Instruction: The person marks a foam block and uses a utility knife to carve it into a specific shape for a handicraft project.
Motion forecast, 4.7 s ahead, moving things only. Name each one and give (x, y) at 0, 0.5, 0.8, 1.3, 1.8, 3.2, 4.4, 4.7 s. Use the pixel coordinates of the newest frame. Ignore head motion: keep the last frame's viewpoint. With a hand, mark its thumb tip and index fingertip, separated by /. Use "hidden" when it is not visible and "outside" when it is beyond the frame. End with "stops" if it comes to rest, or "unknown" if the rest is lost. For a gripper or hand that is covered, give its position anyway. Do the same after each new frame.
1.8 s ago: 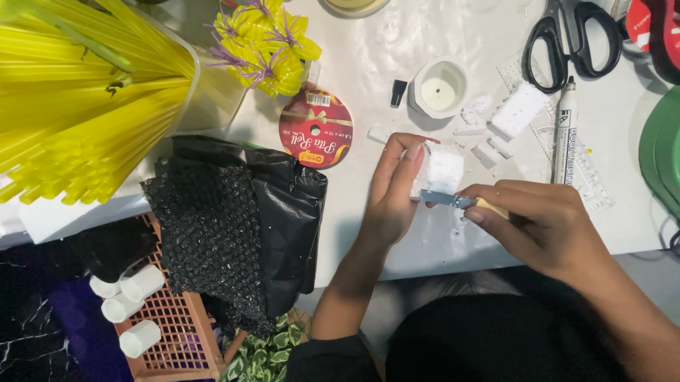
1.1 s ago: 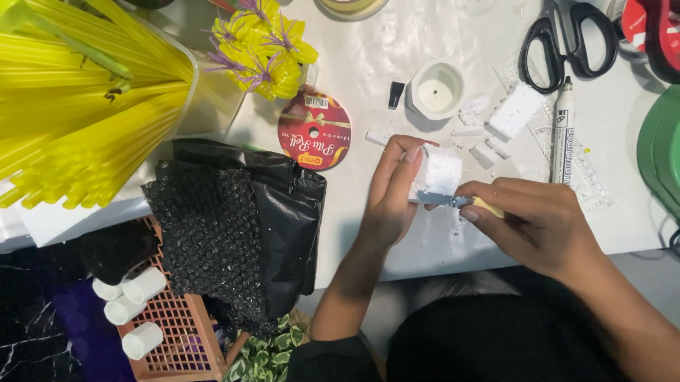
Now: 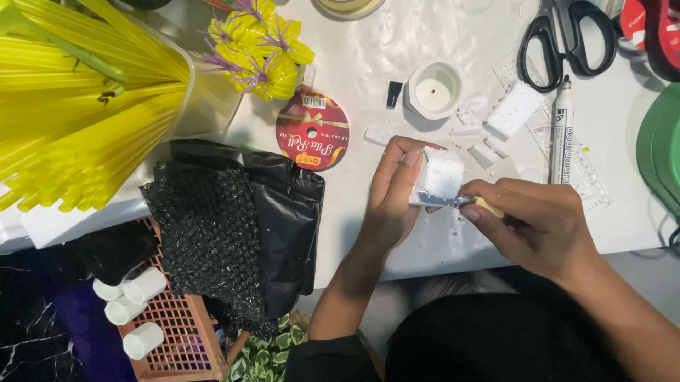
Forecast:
white foam block: (438, 177) (440, 177) (438, 179) (442, 185) (447, 192) (446, 194) (434, 183) (434, 184)
yellow-handled utility knife: (480, 203) (483, 201) (484, 201) (487, 203) (493, 204) (500, 195) (494, 204) (489, 209)
left hand: (418, 152)/(435, 159) (421, 153)/(438, 159) (417, 154)/(435, 158) (422, 160)/(435, 158) (427, 165)/(439, 165) (428, 167)/(442, 171) (427, 183)/(439, 148) (422, 168)/(434, 152)
right hand: (470, 207)/(463, 205) (473, 204)/(466, 203) (474, 206)/(463, 200) (478, 207)/(472, 209) (482, 207)/(480, 213) (491, 199)/(484, 193) (489, 210)/(476, 197) (480, 217)/(473, 196)

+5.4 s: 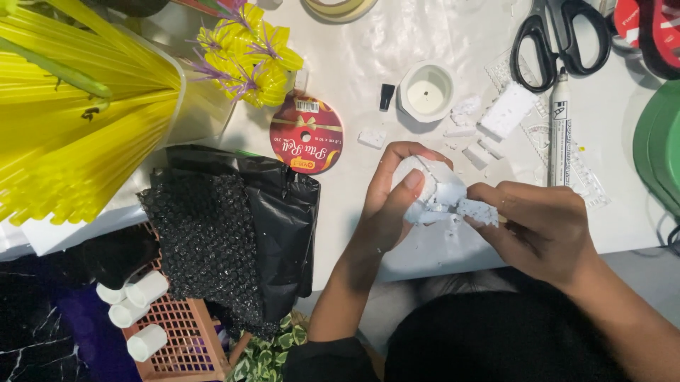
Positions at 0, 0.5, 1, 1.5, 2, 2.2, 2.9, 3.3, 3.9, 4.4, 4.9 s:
white foam block: (430, 190) (432, 191) (425, 190) (431, 196) (430, 201) (429, 203) (409, 186) (418, 179) (422, 176) stops
yellow-handled utility knife: (484, 214) (487, 216) (485, 212) (483, 218) (488, 216) (486, 217) (504, 193) (481, 211) (471, 205) (478, 198) (473, 208)
small white foam offcut: (478, 212) (480, 217) (492, 207) (482, 213) (487, 211) (485, 213) (510, 187) (479, 206) (470, 202) hidden hidden
left hand: (421, 175)/(429, 160) (421, 179)/(429, 162) (412, 176)/(421, 160) (421, 184)/(431, 167) (417, 189)/(427, 173) (418, 191)/(424, 177) (409, 186)/(405, 156) (408, 170)/(421, 143) (413, 161)/(421, 141) (416, 164)/(431, 146) (413, 163)/(425, 144)
right hand: (472, 217)/(470, 204) (478, 219)/(473, 200) (483, 215)/(475, 211) (468, 219)/(469, 204) (478, 219)/(473, 206) (474, 220)/(473, 208) (503, 191)/(493, 187) (466, 214)/(472, 198) (454, 207)/(459, 201) (459, 202)/(468, 190) (454, 212)/(461, 199)

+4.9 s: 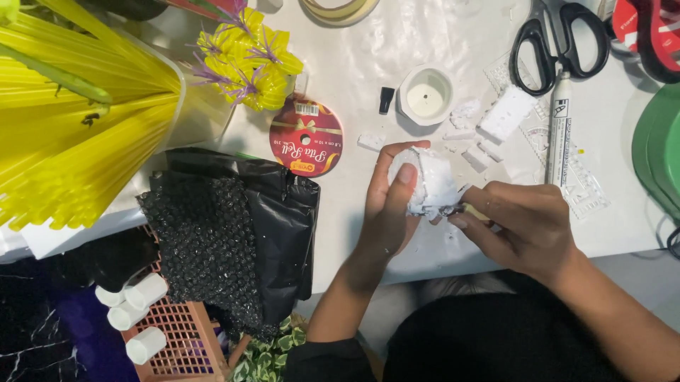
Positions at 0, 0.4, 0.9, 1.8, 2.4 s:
white foam block: (425, 183) (423, 182) (421, 183) (390, 166) (380, 174)
yellow-handled utility knife: (474, 211) (472, 212) (475, 211) (485, 171) (479, 178)
left hand: (413, 167)/(425, 148) (411, 167)/(425, 148) (407, 167)/(423, 149) (383, 153)/(382, 135) (402, 167)/(378, 143)
right hand: (455, 215)/(462, 203) (452, 216)/(458, 200) (457, 214)/(464, 201) (480, 183)/(476, 185) (485, 177)/(479, 206)

